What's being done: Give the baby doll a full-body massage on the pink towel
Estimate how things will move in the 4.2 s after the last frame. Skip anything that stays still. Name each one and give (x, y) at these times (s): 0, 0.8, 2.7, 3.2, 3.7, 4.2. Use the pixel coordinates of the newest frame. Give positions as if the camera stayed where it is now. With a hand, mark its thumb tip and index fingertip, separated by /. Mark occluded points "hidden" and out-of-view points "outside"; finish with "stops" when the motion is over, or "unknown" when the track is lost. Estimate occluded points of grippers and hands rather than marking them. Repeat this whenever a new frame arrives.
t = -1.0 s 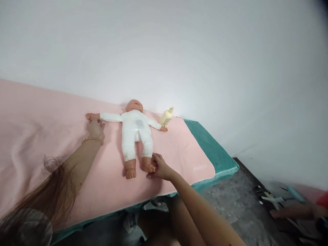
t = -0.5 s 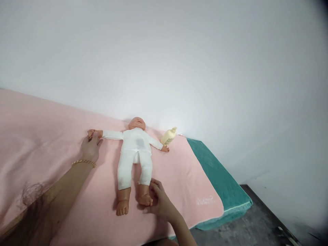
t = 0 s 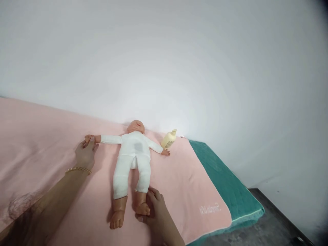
baby doll in white outfit: (134, 152) (137, 150) (135, 153) (135, 153) (135, 150) (134, 143)
left hand: (93, 137)/(93, 137) (116, 129)/(115, 126) (100, 139)/(93, 140) (98, 140)/(92, 139) (116, 129)/(114, 127) (135, 148)/(137, 150)
right hand: (140, 221)/(142, 190) (156, 201)/(153, 182) unknown

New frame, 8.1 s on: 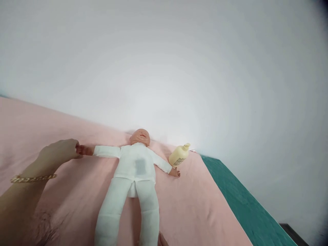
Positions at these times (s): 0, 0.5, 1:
left hand: (79, 151)/(75, 153) (88, 146)/(80, 148) (123, 154)/(125, 151)

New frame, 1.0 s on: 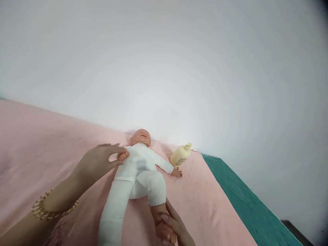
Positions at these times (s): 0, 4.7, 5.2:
right hand: (161, 216)/(157, 201) (128, 134)/(128, 128) (148, 163)/(146, 151)

